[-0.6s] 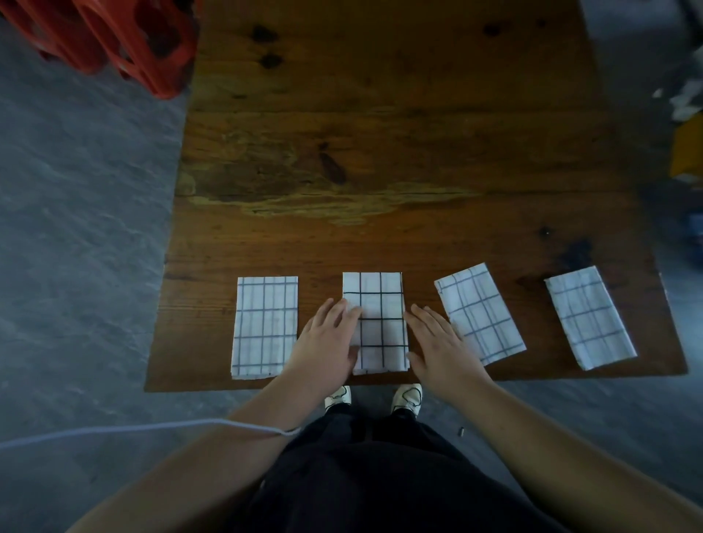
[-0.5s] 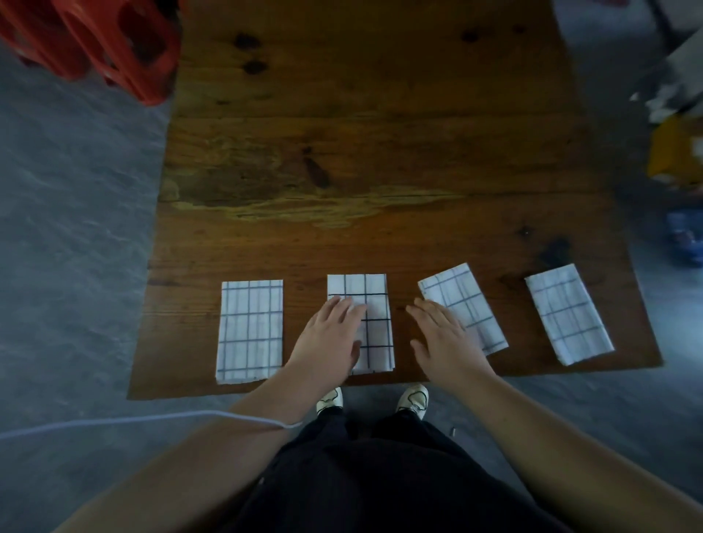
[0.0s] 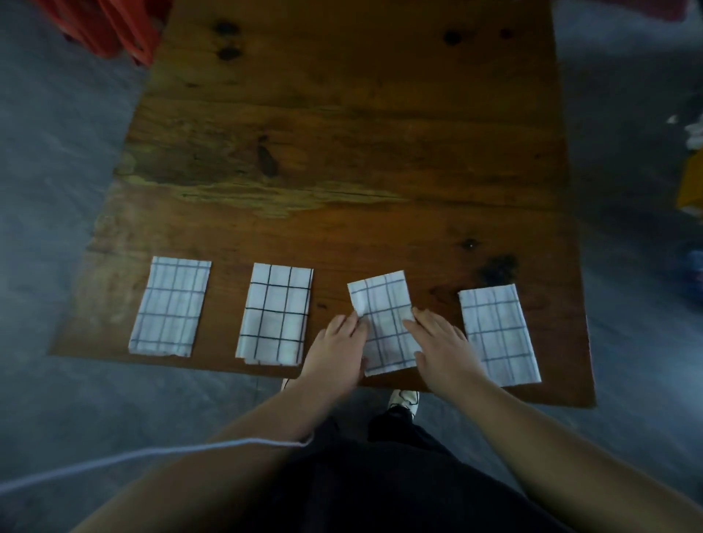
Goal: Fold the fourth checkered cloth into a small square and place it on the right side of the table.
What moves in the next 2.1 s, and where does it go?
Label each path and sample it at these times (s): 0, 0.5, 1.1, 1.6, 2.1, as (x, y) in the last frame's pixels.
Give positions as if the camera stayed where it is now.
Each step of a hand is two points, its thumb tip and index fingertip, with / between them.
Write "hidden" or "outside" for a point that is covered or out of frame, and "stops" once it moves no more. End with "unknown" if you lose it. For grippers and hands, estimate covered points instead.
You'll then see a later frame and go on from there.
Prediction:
left hand: (366, 351)/(367, 312) (351, 356)/(371, 307) (414, 352)/(433, 316) (471, 365)/(481, 319) (461, 363)/(474, 319)
right hand: (416, 347)/(406, 311) (420, 359)/(422, 322) (490, 349)/(487, 318) (545, 371)/(529, 336) (538, 370)/(529, 335)

